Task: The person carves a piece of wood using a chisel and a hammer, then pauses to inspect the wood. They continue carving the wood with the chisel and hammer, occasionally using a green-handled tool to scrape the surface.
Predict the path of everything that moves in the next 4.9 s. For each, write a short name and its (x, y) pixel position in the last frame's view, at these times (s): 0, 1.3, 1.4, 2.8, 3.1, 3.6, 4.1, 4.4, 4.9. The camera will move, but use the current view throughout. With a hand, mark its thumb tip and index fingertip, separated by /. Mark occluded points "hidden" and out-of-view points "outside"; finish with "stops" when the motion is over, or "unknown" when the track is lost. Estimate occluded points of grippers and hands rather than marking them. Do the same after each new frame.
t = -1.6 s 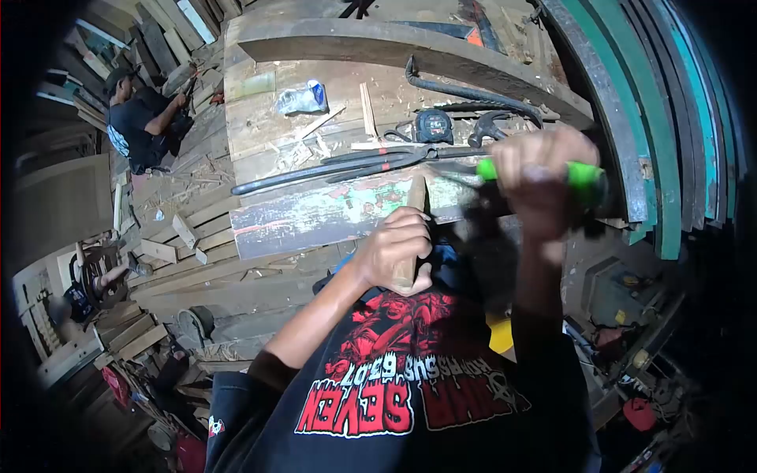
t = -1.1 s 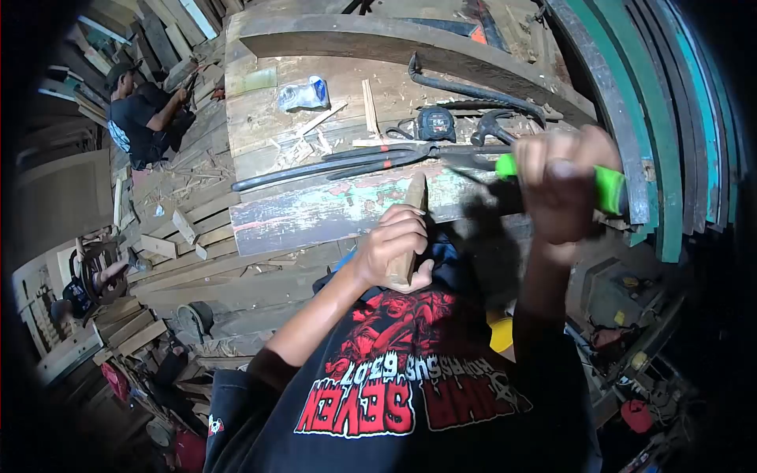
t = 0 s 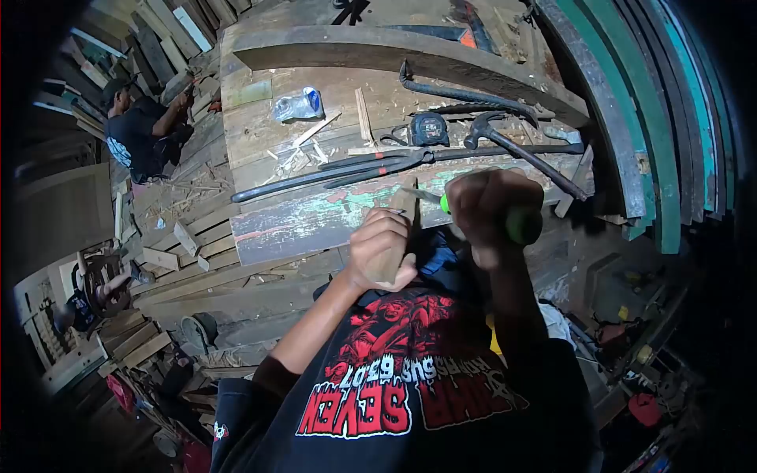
tapered piece of wood: (396, 231) (400, 229) (398, 227) (401, 230) (400, 233) (397, 231) (398, 231) (398, 232) (375, 224)
green-handled knife: (455, 205) (512, 172) (450, 178) (501, 199) (474, 188) (503, 213) (518, 208) (452, 200) (530, 203)
left hand: (411, 254)/(401, 250) (419, 252)/(409, 249) (419, 249)/(407, 245) (422, 260)/(410, 254) (422, 260)/(408, 253) (418, 256)/(406, 250) (419, 256)/(406, 250) (416, 254)/(404, 247) (381, 244)/(367, 208)
right hand: (473, 219)/(499, 225) (533, 187)/(534, 182) (457, 170)/(477, 178) (480, 202)/(501, 210) (489, 187)/(513, 202) (522, 245)/(548, 241) (543, 237)/(568, 243) (444, 193)/(469, 202) (578, 172)/(575, 184)

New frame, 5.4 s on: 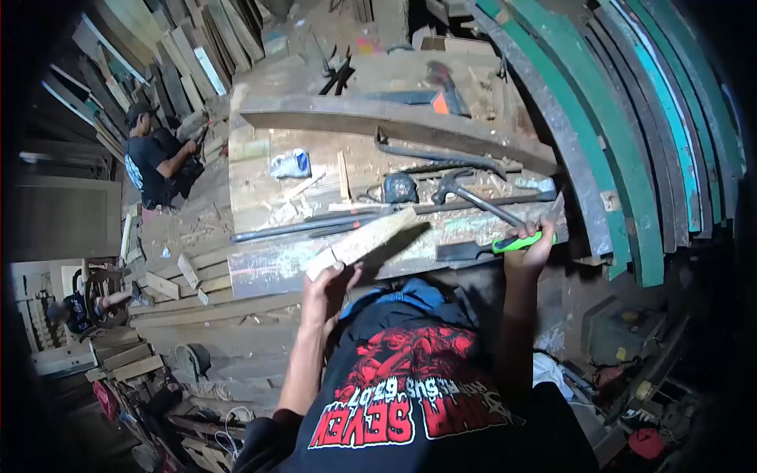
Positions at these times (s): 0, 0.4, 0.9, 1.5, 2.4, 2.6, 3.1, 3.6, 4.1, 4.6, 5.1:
tapered piece of wood: (361, 242) (452, 228) (480, 249) (429, 225) (448, 256) (433, 260) (425, 269) (416, 265) stops
green-handled knife: (499, 246) (506, 244) (501, 224) (500, 230) (500, 238) (501, 236) (507, 234) (544, 253) (525, 267) (507, 270) (501, 239)
left hand: (337, 265)/(341, 250) (391, 263)/(418, 243) (417, 250)/(468, 241) (452, 253)/(429, 199) (468, 247)/(454, 249) (459, 253)/(445, 261) (430, 282)/(415, 295) (405, 269)/(399, 292) (408, 271)/(410, 289) (419, 275)/(415, 292) (429, 276)/(417, 293)
right hand: (543, 217)/(539, 223) (543, 213)/(539, 219) (530, 225)/(535, 219) (530, 226)/(532, 223) (534, 236)/(533, 231) (540, 233)/(535, 225) (526, 206)/(526, 209) (582, 278)/(568, 271) (548, 315)/(550, 299) (516, 323)/(529, 303) (530, 273)/(535, 263)

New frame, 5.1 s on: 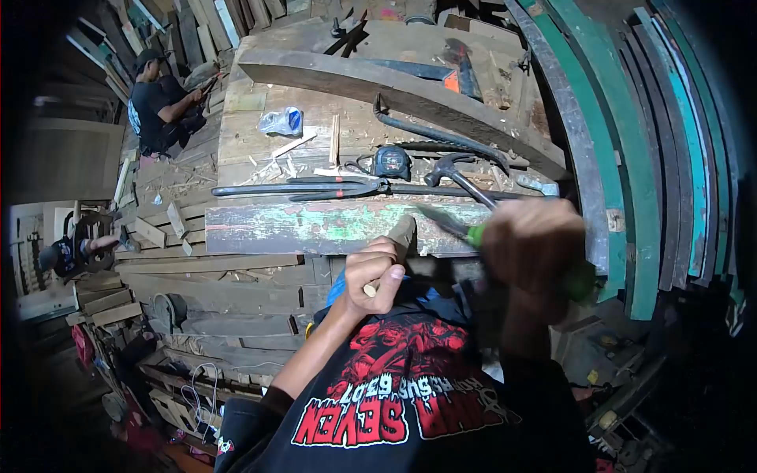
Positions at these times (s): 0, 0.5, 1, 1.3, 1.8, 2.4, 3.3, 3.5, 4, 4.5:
tapered piece of wood: (393, 248) (396, 249) (395, 247) (394, 251) (396, 252) (399, 252) (407, 257) (398, 252) (391, 237) (385, 232)
green-handled knife: (484, 238) (437, 252) (433, 258) (455, 233) (423, 262) (458, 231) (451, 226) (453, 220) (507, 187) (488, 192)
left hand: (401, 262)/(386, 279) (412, 265)/(392, 281) (413, 266)/(389, 283) (410, 269)/(386, 288) (410, 276)/(390, 289) (410, 280)/(392, 290) (424, 271)/(405, 280) (420, 252)/(395, 269) (404, 246)/(385, 261) (393, 257)/(379, 263)
right hand: (511, 289)/(520, 275) (441, 277)/(473, 260) (441, 259)/(459, 251) (484, 276)/(506, 262) (427, 266)/(463, 258) (460, 246)/(479, 249) (452, 243)/(480, 239) (481, 245)/(485, 222) (592, 216)/(553, 208) (572, 220)/(533, 234)

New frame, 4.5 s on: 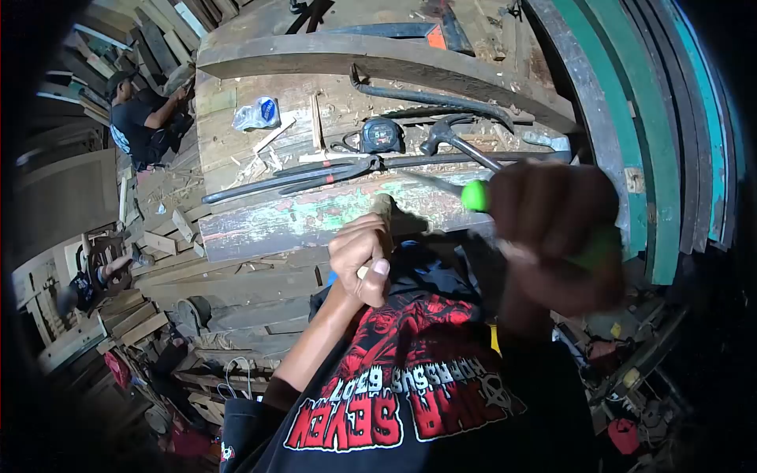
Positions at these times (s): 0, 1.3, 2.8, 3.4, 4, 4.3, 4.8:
tapered piece of wood: (375, 229) (362, 251) (367, 256) (361, 254) (356, 253) (352, 252) (361, 254)
green-handled knife: (484, 197) (446, 311) (383, 265) (375, 269) (410, 318) (416, 283) (374, 266)
left hand: (386, 259)/(374, 263) (386, 291)/(362, 290) (389, 325)/(385, 310) (377, 317)/(370, 300) (377, 297)/(353, 296) (372, 299)/(348, 297) (375, 317)/(364, 304)
right hand: (600, 243)/(546, 248) (486, 412)/(504, 395) (403, 294)/(429, 296) (415, 332)/(436, 320) (431, 366)/(441, 345) (442, 377)/(465, 372) (411, 328)/(442, 323)

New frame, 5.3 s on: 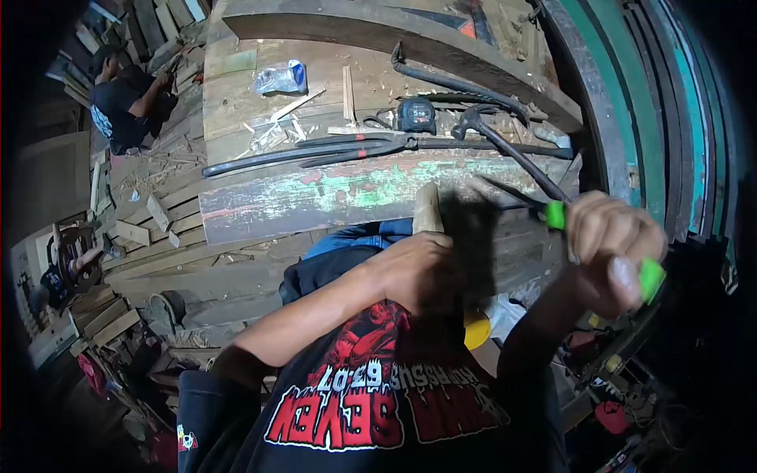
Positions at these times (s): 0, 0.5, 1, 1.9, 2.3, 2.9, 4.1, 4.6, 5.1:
tapered piece of wood: (428, 232) (432, 236) (433, 236) (438, 237) (440, 236) (448, 235) stops
green-handled knife: (559, 216) (566, 248) (604, 260) (597, 256) (570, 243) (531, 214) (616, 230) (591, 230) (627, 201)
left hand: (448, 306)/(444, 290) (448, 301)/(448, 295) (445, 309)/(448, 296) (458, 303)/(454, 293) (461, 299)/(460, 289) (476, 297)/(470, 287) (478, 302)/(470, 285) (480, 297)/(475, 280) (481, 289)/(473, 274)
right hand: (615, 261)/(609, 267) (596, 318)/(612, 312) (643, 349)/(645, 329) (652, 317)/(639, 315) (639, 307)/(624, 297) (591, 245)/(583, 245) (654, 286)/(639, 272) (646, 264)/(622, 266) (692, 250)/(681, 246)

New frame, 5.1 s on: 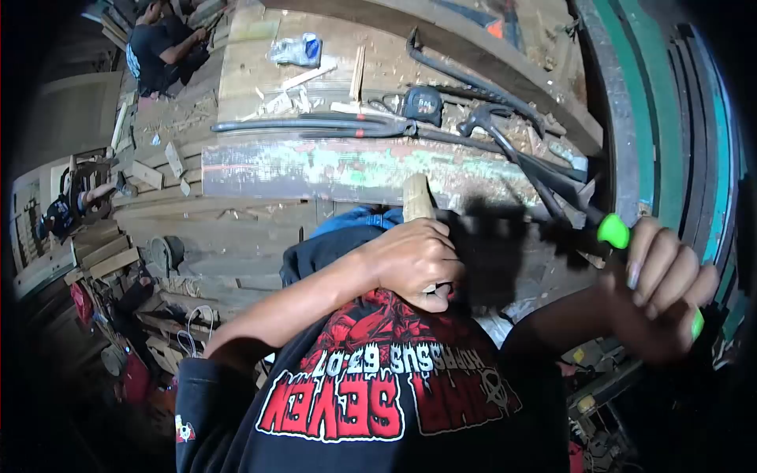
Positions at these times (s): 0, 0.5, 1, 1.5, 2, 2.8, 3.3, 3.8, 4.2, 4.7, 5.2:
tapered piece of wood: (420, 225) (401, 210) (400, 215) stops
green-handled knife: (613, 232) (558, 206) (445, 184) (431, 194) (480, 212) (440, 197) (486, 216) (519, 216) (556, 208) (442, 212) (432, 185)
left hand: (440, 292)/(435, 274) (424, 270)/(404, 265) (414, 280)/(401, 273) (410, 293)/(403, 281) (416, 291)/(401, 279) (418, 293)/(412, 280) (417, 299)/(412, 279) (423, 299)/(413, 281) (421, 297)/(418, 281) (419, 295)/(405, 281) (416, 294)/(410, 278)
right hand: (681, 314)/(669, 305) (613, 217)/(603, 233) (493, 220)/(503, 233) (432, 257)/(474, 261) (588, 248)/(597, 265) (483, 225)/(497, 237) (555, 279)/(565, 271) (598, 338)/(615, 302) (627, 283)/(637, 282) (447, 240)/(468, 254) (476, 200)/(470, 208)

